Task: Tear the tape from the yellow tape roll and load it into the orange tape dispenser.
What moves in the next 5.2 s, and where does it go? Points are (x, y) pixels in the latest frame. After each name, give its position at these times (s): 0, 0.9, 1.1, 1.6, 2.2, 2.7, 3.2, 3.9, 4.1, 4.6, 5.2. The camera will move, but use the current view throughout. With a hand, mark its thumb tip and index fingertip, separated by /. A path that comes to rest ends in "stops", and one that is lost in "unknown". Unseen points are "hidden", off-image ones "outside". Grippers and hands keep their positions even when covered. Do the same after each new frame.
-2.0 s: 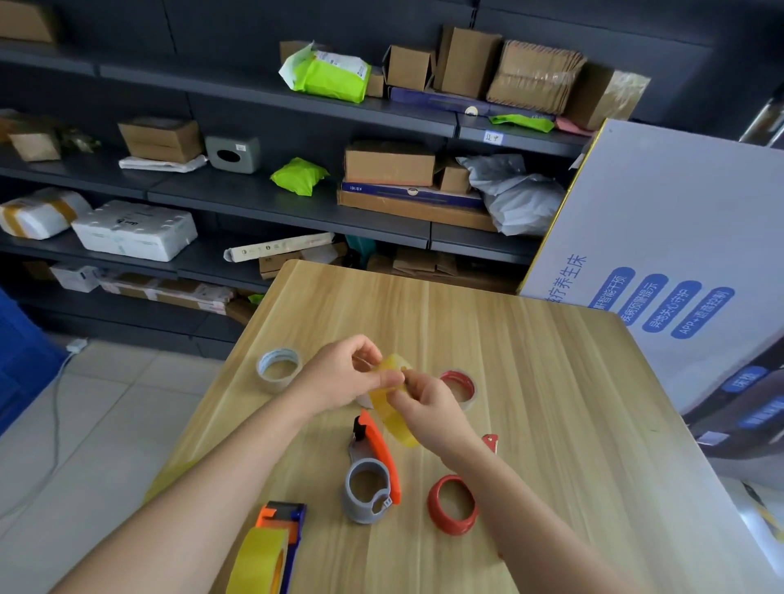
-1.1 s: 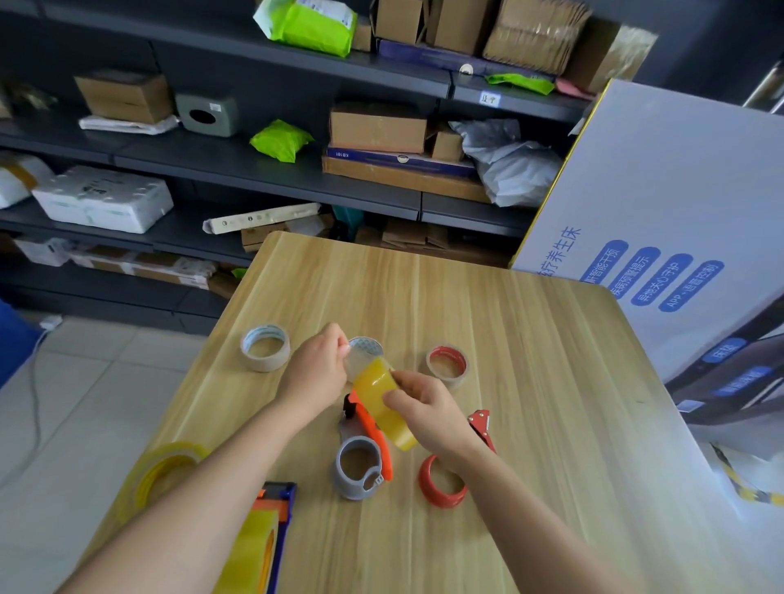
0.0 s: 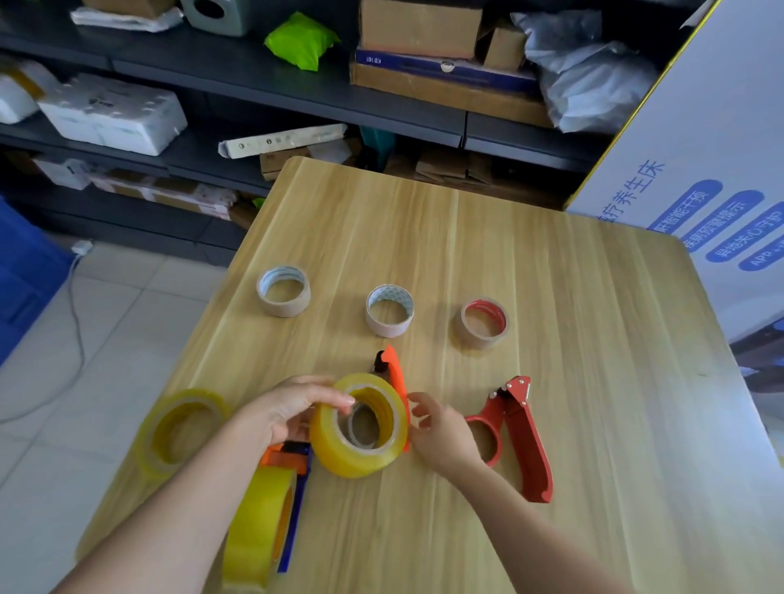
yellow tape roll: (359, 425) (372, 437) (371, 432) (366, 436) (362, 432) (357, 368) (388, 334) (416, 329) (425, 334) (413, 342) (428, 340)
orange and grey tape dispenser: (386, 394) (391, 402) (391, 400) (388, 403) (391, 403) (378, 333) (387, 287) (383, 283) (388, 283) (373, 292) (380, 282)
left hand: (356, 411)/(355, 397) (372, 420)/(378, 399) (372, 417)/(372, 387) (362, 412)/(358, 385) (357, 391)/(348, 407) (323, 314)/(368, 356) (380, 301)/(370, 287) (390, 204)/(379, 216) (409, 200)/(400, 210) (437, 165)/(423, 180) (434, 127)/(428, 148)
right hand: (408, 422)/(406, 392) (414, 405)/(404, 404) (389, 414)/(393, 383) (390, 407)/(393, 384) (323, 465)/(365, 449) (349, 403)/(365, 395) (366, 325)/(361, 313) (391, 351)/(395, 324) (403, 326)/(393, 315) (382, 315)/(377, 319) (404, 308)/(424, 321)

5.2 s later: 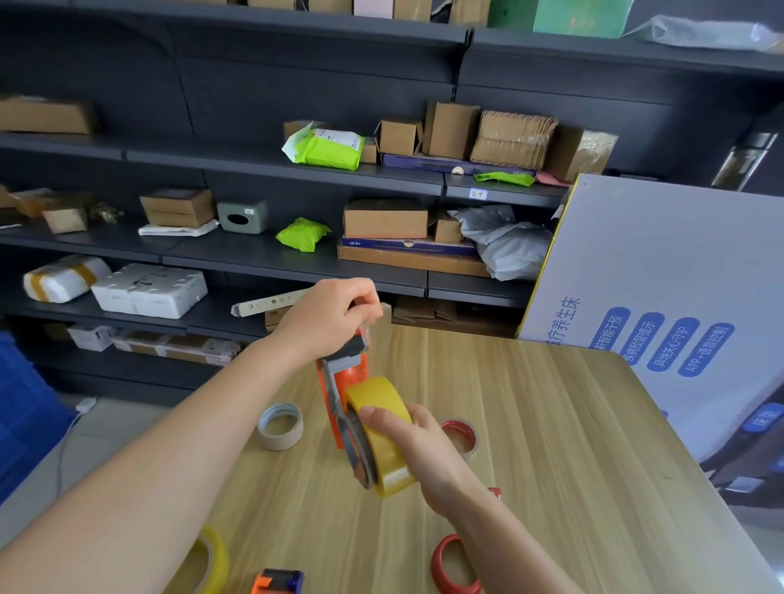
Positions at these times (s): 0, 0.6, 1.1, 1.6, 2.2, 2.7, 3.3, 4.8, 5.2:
yellow tape roll: (380, 435) (371, 432) (352, 442) (337, 447) (348, 454) (363, 437) (390, 455) outside outside
orange and grey tape dispenser: (348, 398) (339, 395) (323, 398) (308, 405) (312, 414) (342, 398) (376, 417) outside outside
left hand: (376, 305)/(374, 316) (330, 293)/(331, 303) (299, 289)/(301, 300) (252, 273)/(256, 284) (247, 317)/(246, 313) (304, 399)/(319, 396) (344, 432)/(373, 448) outside outside
right hand: (360, 412)/(373, 419) (344, 415)/(346, 416) (324, 410)/(329, 433) (320, 424)/(326, 447) (334, 431)/(344, 460) (368, 406)/(357, 431) (404, 407)/(386, 426) outside outside

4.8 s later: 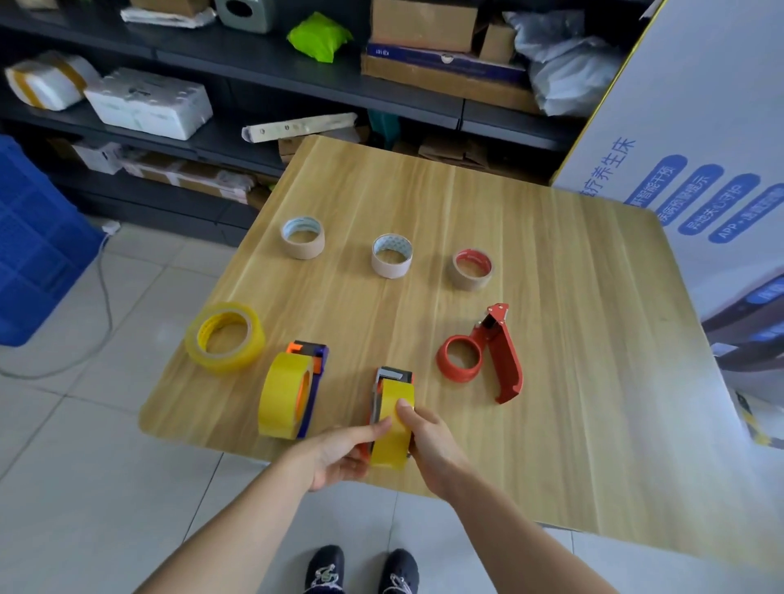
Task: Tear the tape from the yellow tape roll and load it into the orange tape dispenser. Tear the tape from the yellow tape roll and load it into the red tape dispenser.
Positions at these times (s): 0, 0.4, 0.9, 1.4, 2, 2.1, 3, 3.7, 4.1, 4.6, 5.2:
yellow tape roll: (224, 336) (224, 336) (224, 336) (224, 336) (224, 336) (220, 332) (245, 259) (455, 258) (519, 264) (520, 261) (532, 231)
left hand: (401, 426)/(390, 450) (403, 422)/(370, 443) (340, 383)/(325, 396) (189, 356)/(191, 342) (186, 362)/(185, 355) (210, 356)/(193, 339) (197, 206)/(260, 274) (445, 188)/(446, 228) (544, 240)/(536, 200) (534, 198)/(536, 198) (533, 142)/(539, 166)
right hand: (395, 403)/(383, 414) (393, 400)/(404, 405) (365, 382)/(375, 352) (250, 348)/(254, 322) (237, 351)/(230, 348) (223, 350)/(219, 345) (226, 249)/(209, 240) (472, 255)/(430, 238) (526, 244)/(505, 245) (548, 227)/(508, 220) (578, 206)/(515, 196)

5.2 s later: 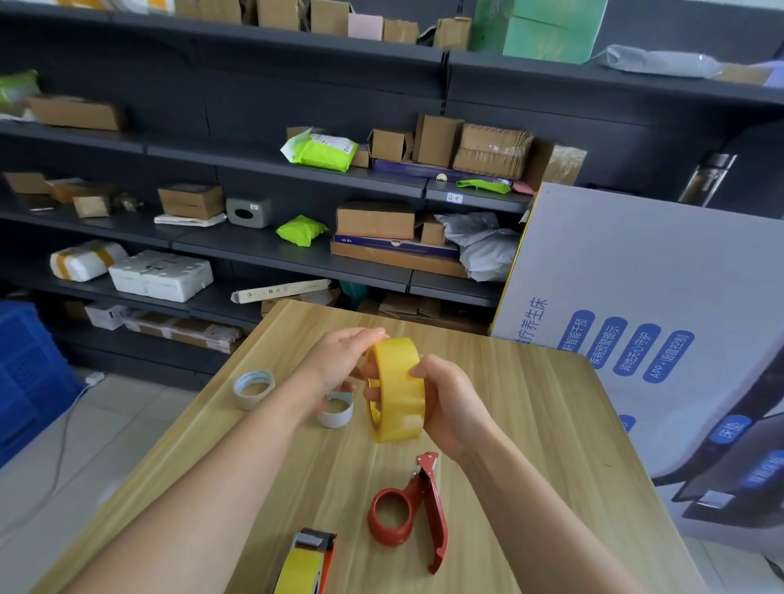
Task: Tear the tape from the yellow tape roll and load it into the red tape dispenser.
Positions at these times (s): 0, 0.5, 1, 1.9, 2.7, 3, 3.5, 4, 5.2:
yellow tape roll: (396, 389) (404, 378) (394, 365) (380, 362) (388, 354) (392, 352) (390, 366) stops
left hand: (383, 326)/(396, 340) (426, 373)/(417, 323) (404, 353)/(395, 316) (398, 356)/(390, 310) (400, 345)/(375, 311) (404, 343)/(375, 307) (398, 364)/(369, 334) (398, 370)/(377, 327) (358, 331)/(366, 341)
right hand: (408, 373)/(378, 363) (425, 352)/(388, 353) (407, 356)/(383, 355) (387, 363)/(378, 368) (394, 353)/(383, 357) (398, 351)/(391, 357) (393, 368)/(392, 374) (394, 376)/(391, 382) (407, 377)/(405, 382)

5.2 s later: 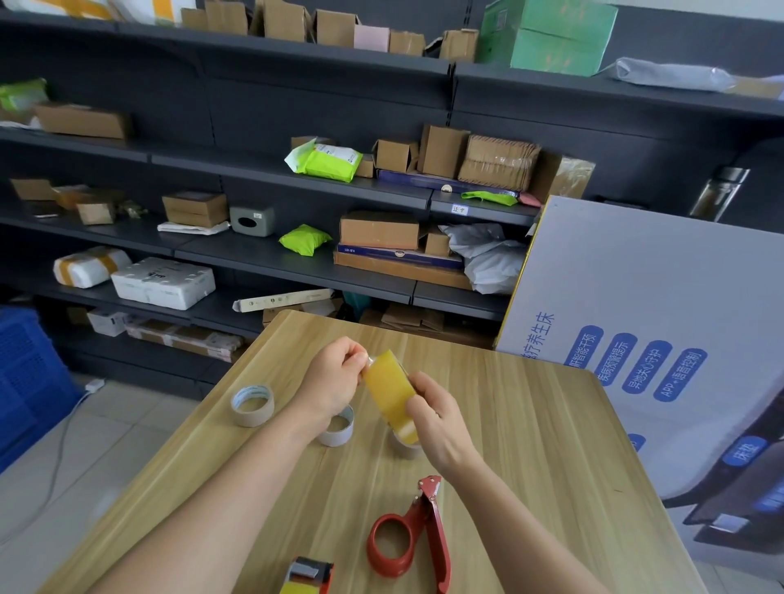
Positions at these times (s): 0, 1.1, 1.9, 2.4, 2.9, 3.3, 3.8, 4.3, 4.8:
yellow tape roll: (393, 397) (399, 398) (410, 483) (403, 512) (389, 528) (394, 502) (398, 526) (394, 534) (393, 533)
left hand: (358, 353)/(367, 365) (381, 364)/(381, 374) (387, 416)/(382, 430) (384, 465)/(384, 442) (383, 473)/(377, 478) (373, 465)/(374, 478) (361, 505)/(362, 511) (360, 508)/(359, 519) (358, 508)/(355, 521)
right hand: (409, 405)/(407, 409) (409, 401)/(413, 411) (410, 476)/(419, 439) (405, 473)/(399, 466) (399, 493)/(411, 483) (373, 517)/(394, 528) (370, 552)/(389, 549) (371, 558)/(388, 545) (377, 559)/(383, 554)

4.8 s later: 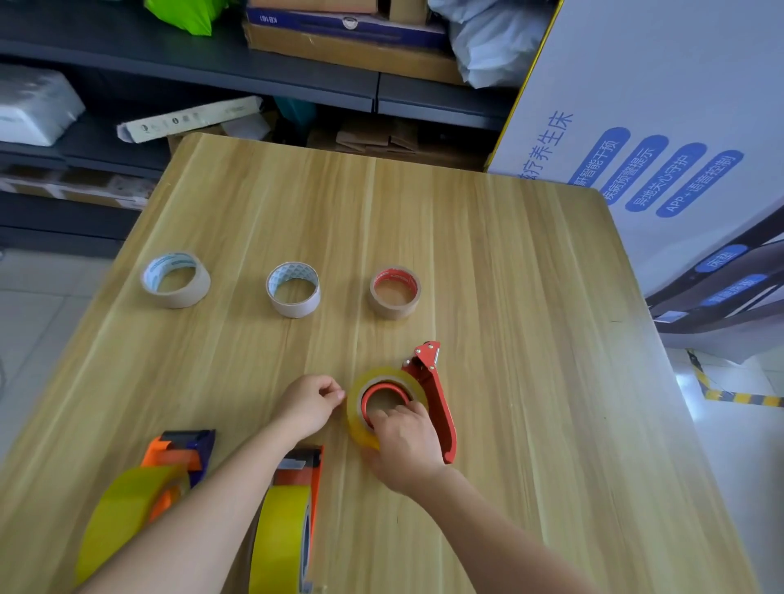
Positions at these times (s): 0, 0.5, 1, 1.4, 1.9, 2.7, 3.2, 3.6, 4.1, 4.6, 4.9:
yellow tape roll: (386, 408) (392, 389) (408, 391) (411, 379) (406, 392) (379, 428) (378, 436) (374, 426) (368, 418) (376, 430) (374, 431)
red tape dispenser: (424, 398) (408, 431) (423, 442) (423, 420) (416, 417) (345, 375) (326, 392) (320, 383) (325, 370) stops
left hand: (342, 388)/(340, 403) (394, 341)/(370, 349) (403, 313)/(375, 323) (375, 266)/(346, 279) (382, 307)/(347, 323) (345, 277)/(320, 284) (343, 261)/(316, 268) (321, 252)/(298, 262) (291, 231)/(260, 243) (281, 226)/(255, 254) (327, 259)/(290, 288)
right hand: (371, 437)/(377, 430) (387, 411)/(375, 390) (392, 357)/(389, 377) (398, 386)/(400, 396) (395, 404)/(397, 414) (359, 387)/(354, 417) (361, 408)/(354, 436) (356, 415)/(346, 434) (352, 411)/(343, 423) (352, 401)/(349, 416) (350, 400)/(350, 416)

